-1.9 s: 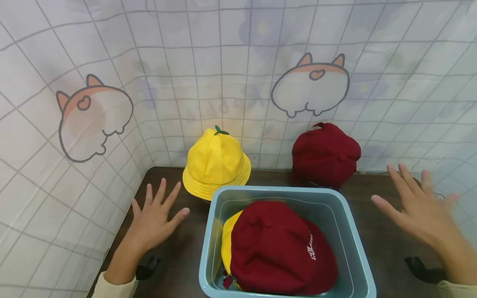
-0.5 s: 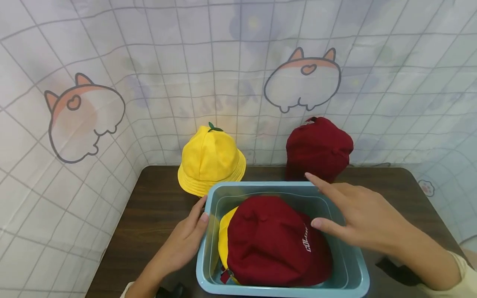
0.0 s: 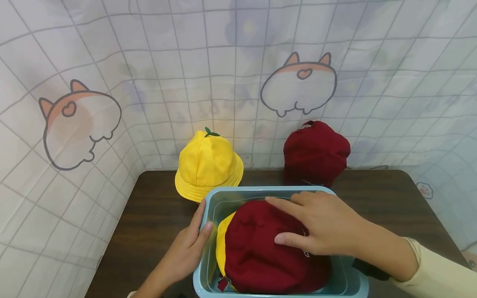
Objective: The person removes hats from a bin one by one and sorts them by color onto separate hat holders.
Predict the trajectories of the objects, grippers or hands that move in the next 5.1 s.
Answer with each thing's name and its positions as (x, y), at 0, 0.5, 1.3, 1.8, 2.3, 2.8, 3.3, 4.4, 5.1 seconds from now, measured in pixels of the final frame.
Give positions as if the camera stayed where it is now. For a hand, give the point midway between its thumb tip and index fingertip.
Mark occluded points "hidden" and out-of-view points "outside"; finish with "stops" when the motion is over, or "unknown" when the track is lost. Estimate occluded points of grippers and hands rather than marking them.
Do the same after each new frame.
dark red baseball cap: (268, 248) (268, 248) (267, 251) (271, 247) (276, 243) (282, 235) (291, 221) (320, 158) (331, 120)
right hand: (270, 216) (250, 223) (258, 225) (267, 218) (278, 210) (287, 199) (302, 182) (346, 111) (361, 71)

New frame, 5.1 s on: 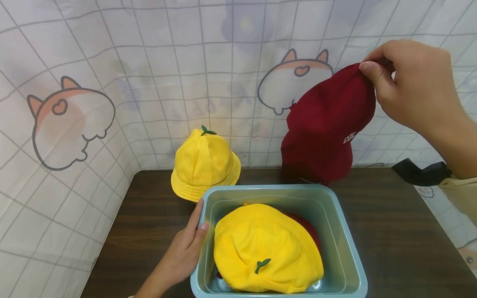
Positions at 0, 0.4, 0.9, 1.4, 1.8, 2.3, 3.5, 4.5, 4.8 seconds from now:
dark red baseball cap: (330, 118) (333, 112) (320, 129) (320, 141) (319, 147) (318, 151) (314, 150) (317, 147) (317, 147)
left hand: (206, 208) (206, 208) (207, 208) (207, 208) (207, 207) (206, 208) (209, 202) (286, 125) (289, 130)
right hand: (360, 67) (355, 61) (329, 82) (329, 100) (330, 110) (330, 121) (329, 134) (354, 171) (339, 179)

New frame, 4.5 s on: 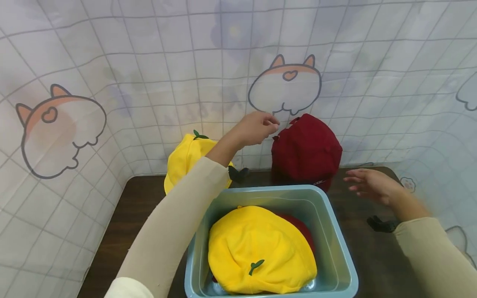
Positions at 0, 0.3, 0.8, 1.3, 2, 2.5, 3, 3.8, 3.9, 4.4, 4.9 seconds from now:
yellow bucket hat with green sprout: (260, 251) (260, 251) (260, 251) (260, 251) (260, 251) (260, 251) (260, 251) (260, 251) (260, 251) (260, 251) (242, 248)
left hand: (277, 127) (280, 132) (277, 138) (275, 144) (272, 145) (275, 127) (229, 154) (201, 208) stops
right hand: (344, 171) (330, 180) (334, 179) (336, 178) (331, 179) (342, 165) (326, 146) (251, 241) (248, 252) (244, 270) (250, 269)

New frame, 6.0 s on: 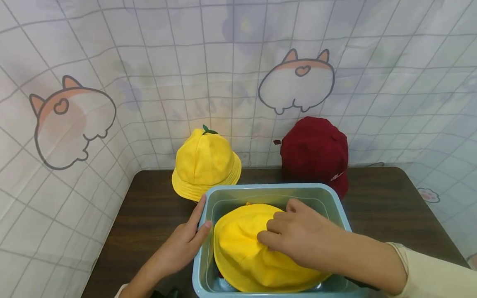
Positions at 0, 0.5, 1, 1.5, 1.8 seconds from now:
yellow bucket hat with green sprout: (259, 249) (268, 247) (270, 221) (257, 160) (252, 137)
right hand: (266, 241) (278, 214) (282, 177) (271, 115) (260, 93)

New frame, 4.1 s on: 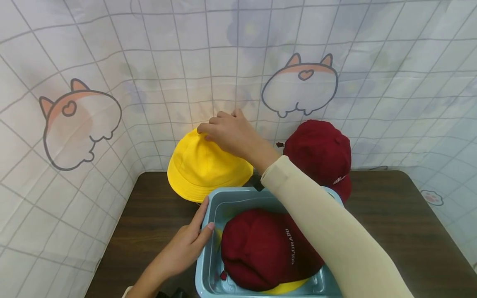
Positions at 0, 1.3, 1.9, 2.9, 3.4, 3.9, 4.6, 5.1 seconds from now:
left hand: (213, 208) (173, 166) (172, 168) (178, 172) (174, 167) (196, 180) (217, 204) (216, 207)
right hand: (203, 138) (245, 152) (246, 160) (249, 164) (255, 154) (251, 144) (242, 221) (244, 252)

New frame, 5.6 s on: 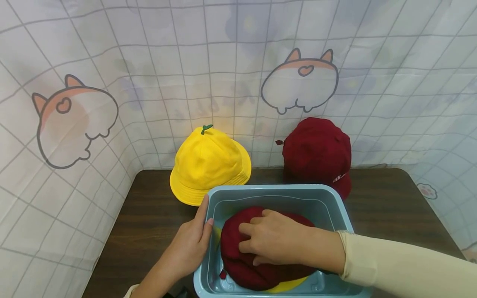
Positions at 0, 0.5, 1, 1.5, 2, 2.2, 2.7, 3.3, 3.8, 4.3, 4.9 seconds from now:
dark red baseball cap: (256, 255) (258, 255) (261, 247) (259, 241) (260, 230) (264, 220) (278, 198) (310, 162) (332, 130) (352, 107) (342, 118)
right hand: (247, 254) (250, 247) (263, 237) (274, 227) (281, 215) (286, 208) (306, 182) (350, 131) (375, 90) (390, 66) (366, 83)

